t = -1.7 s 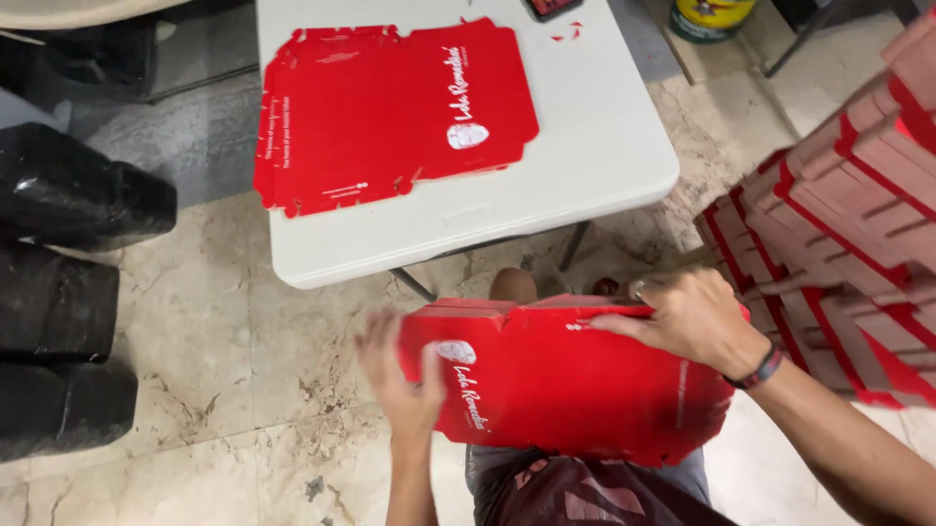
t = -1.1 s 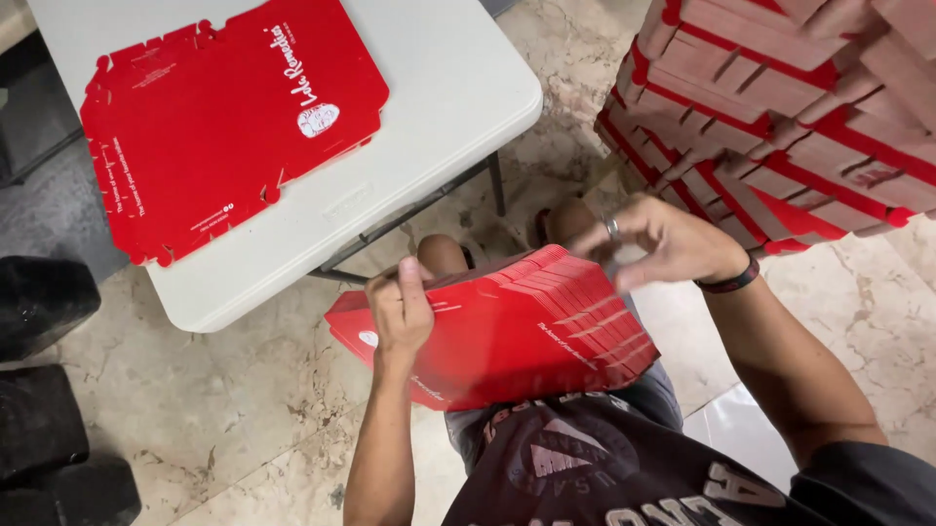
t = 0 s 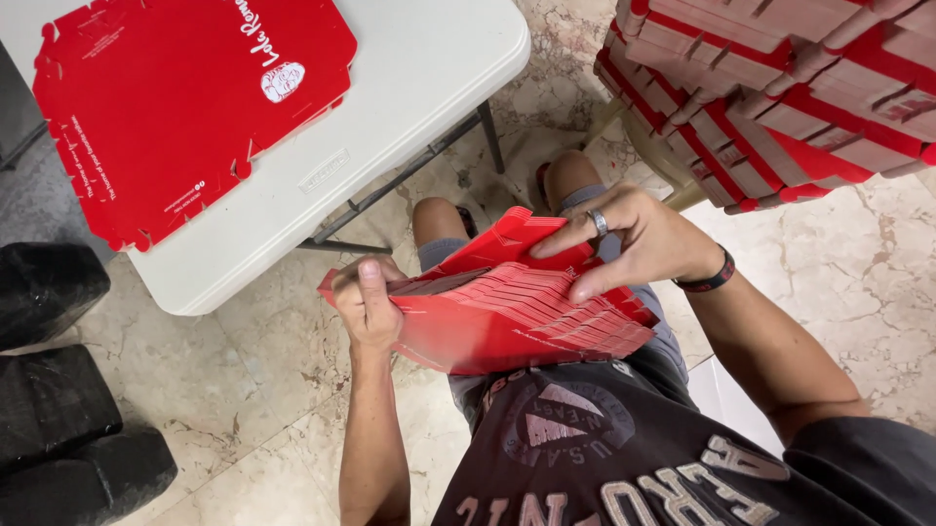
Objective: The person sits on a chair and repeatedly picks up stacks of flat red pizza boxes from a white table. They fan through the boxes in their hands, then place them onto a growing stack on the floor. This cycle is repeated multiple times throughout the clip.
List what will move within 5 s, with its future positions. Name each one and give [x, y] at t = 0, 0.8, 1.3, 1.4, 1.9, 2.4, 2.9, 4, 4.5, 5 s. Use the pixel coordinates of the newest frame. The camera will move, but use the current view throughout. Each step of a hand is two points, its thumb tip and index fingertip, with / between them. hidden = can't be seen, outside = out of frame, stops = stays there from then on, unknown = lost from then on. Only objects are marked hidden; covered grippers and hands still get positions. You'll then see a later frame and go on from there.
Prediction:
left hand: [363, 261]/[401, 299] [365, 261]/[405, 297] [366, 261]/[404, 300] [367, 260]/[406, 298] [371, 258]/[408, 296] [373, 256]/[409, 296] [384, 254]/[406, 289] stops
right hand: [569, 307]/[536, 256] [576, 311]/[535, 255] [574, 295]/[543, 255] [574, 294]/[543, 254] [573, 318]/[538, 257] [567, 289]/[539, 254] [571, 316]/[522, 245] [555, 266]/[524, 247] [558, 303]/[523, 245] [552, 255]/[514, 250]

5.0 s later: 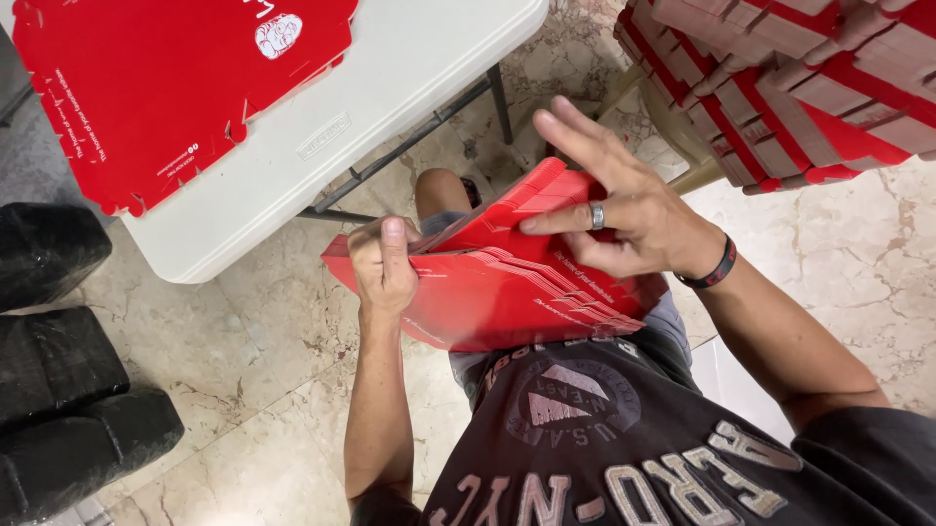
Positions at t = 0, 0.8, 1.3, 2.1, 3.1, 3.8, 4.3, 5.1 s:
thick stack of flat red pizza boxes: [497, 270] [491, 283] [485, 280] [511, 264] [432, 285] [536, 193] stops
thin bunch of flat red pizza boxes: [181, 61] [181, 61] [181, 61] [181, 61] [153, 23] [410, 192] [450, 236] [510, 248]
left hand: [394, 222]/[416, 257] [395, 224]/[419, 257] [397, 224]/[422, 256] [472, 159]/[459, 145] [45, 123]/[31, 117] [303, 251]/[312, 261] [315, 301]/[317, 285] [357, 309]/[301, 294]
right hand: [565, 231]/[525, 224] [551, 244]/[530, 216] [549, 290]/[523, 235] [602, 168]/[600, 118] [537, 175]/[530, 145] [515, 144]/[547, 178] [565, 160]/[585, 190] [598, 196]/[647, 219]

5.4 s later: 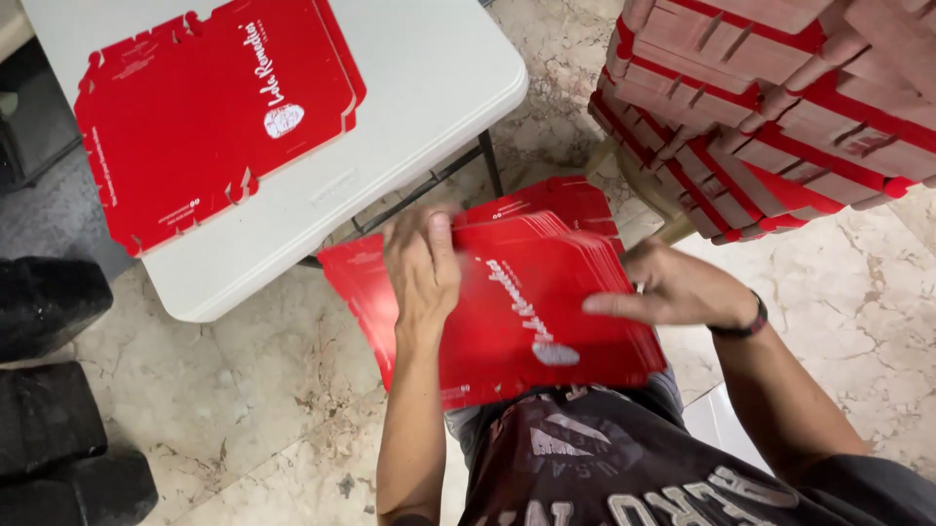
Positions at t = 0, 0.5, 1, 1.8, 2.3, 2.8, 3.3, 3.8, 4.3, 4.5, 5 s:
thin bunch of flat red pizza boxes: [505, 307] [513, 324] [501, 333] [508, 321] [475, 323] [349, 226] [505, 295] [513, 295] stops
left hand: [441, 217]/[458, 209] [417, 250]/[443, 287] [416, 253]/[443, 289] [430, 237]/[447, 270] [473, 291]/[428, 294] [358, 363]/[353, 360] [378, 352]/[380, 326] [317, 161]/[304, 121] [241, 142]/[290, 66] [319, 149]/[328, 117] [282, 113]/[293, 118]
right hand: [591, 309]/[648, 308] [587, 346]/[572, 323] [587, 353]/[567, 323] [591, 307]/[580, 298] [684, 251]/[601, 277] [641, 230]/[600, 227] [604, 286]/[602, 282] [633, 257]/[664, 280] [652, 224]/[663, 256] [654, 216]/[662, 242] [661, 231]/[660, 249]

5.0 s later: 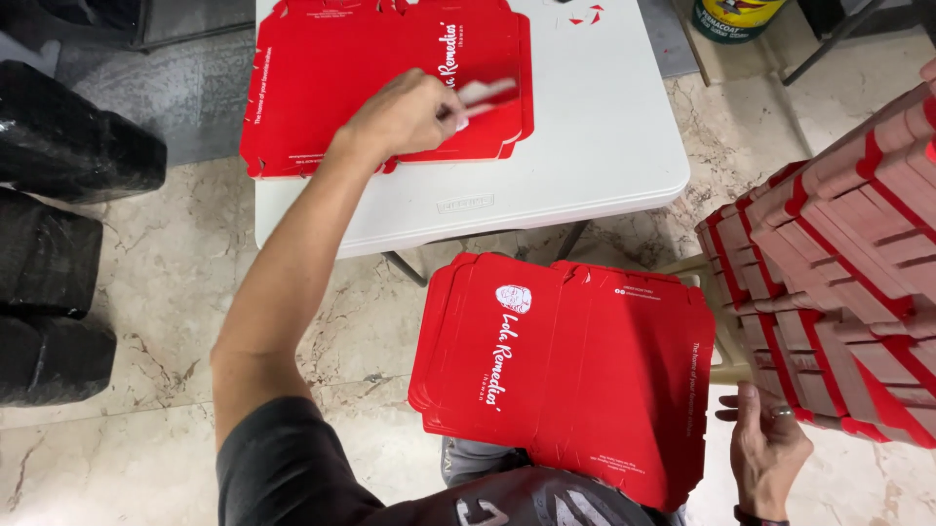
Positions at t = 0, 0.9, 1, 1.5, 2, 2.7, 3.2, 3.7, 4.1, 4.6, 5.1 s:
thick stack of flat red pizza boxes: [563, 374] [563, 374] [563, 374] [556, 372] [589, 334] [475, 58] [498, 63] [487, 42] [497, 52] [486, 54] [494, 64]
single flat red pizza box: [388, 82] [393, 382] [473, 368] [562, 366] hidden hidden hidden hidden hidden hidden hidden
left hand: [458, 119]/[462, 127] [283, 276]/[288, 261] [305, 291]/[313, 281] [465, 298]/[444, 310] [425, 353]/[424, 333] [319, 123]/[240, 62] [339, 109]/[197, 67] [277, 80]/[182, 2] [295, 82]/outside [297, 90]/outside [317, 116]/[273, 65]
right hand: [747, 382]/[732, 396] [597, 353]/[599, 326] [645, 362]/[649, 338] [705, 351]/[725, 354] [741, 360]/[759, 327] [689, 35]/outside [762, 2]/outside outside outside outside outside

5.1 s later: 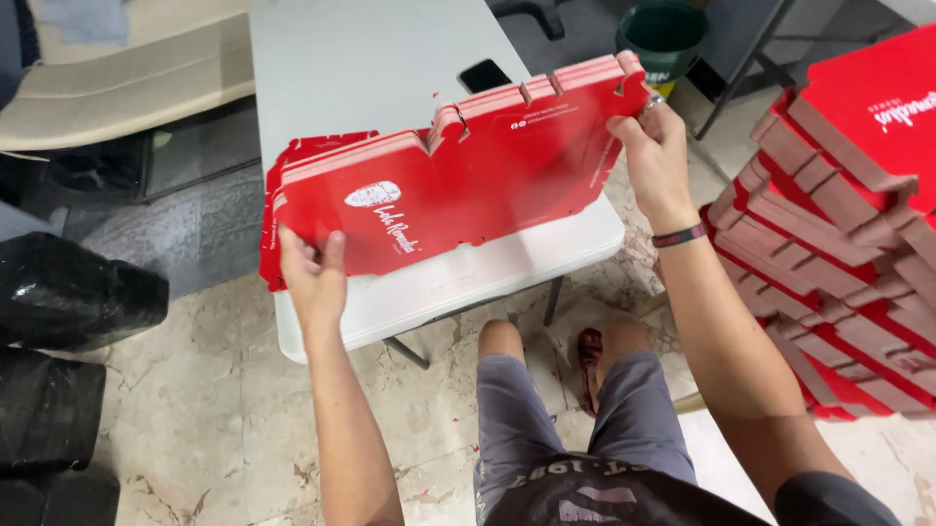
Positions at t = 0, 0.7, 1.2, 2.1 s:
thick stack of flat red pizza boxes: [461, 175] [452, 164] outside outside
left hand: [337, 232]/[301, 203] [330, 248]/[317, 233] outside [866, 21]/[850, 28]
right hand: [614, 115]/[602, 93] [616, 151]/[623, 123] outside outside

